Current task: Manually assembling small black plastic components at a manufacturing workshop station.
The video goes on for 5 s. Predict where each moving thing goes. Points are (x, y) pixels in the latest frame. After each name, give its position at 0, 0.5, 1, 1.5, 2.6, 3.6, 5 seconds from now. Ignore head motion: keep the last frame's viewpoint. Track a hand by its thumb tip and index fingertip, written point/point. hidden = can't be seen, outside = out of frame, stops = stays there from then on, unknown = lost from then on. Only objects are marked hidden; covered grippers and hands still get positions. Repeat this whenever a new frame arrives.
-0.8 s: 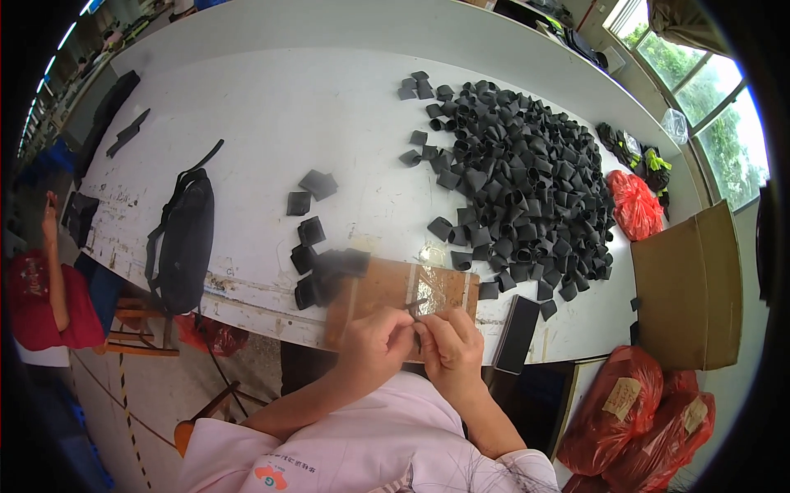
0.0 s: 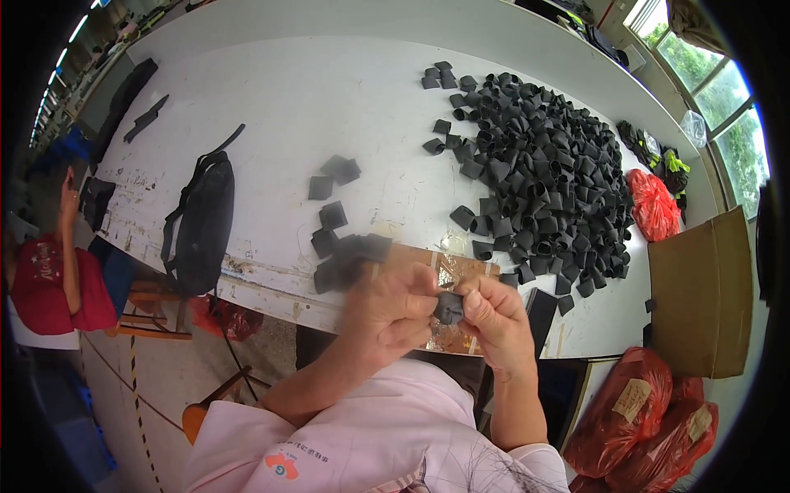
small black loop piece: (448, 308) (441, 293) (433, 293) (438, 289) (452, 287) (467, 278) (445, 306)
left hand: (427, 299)/(430, 283) (432, 280)/(434, 255) (411, 279)/(416, 274) (420, 282)/(427, 274) (444, 288)/(449, 279) (387, 229)/(385, 220) (433, 320)/(435, 315)
right hand: (465, 294)/(453, 302) (451, 284)/(453, 278) (445, 301)/(438, 286) (448, 303)/(451, 282) (451, 295)/(452, 287) (481, 270)/(478, 270) (447, 312)/(435, 311)

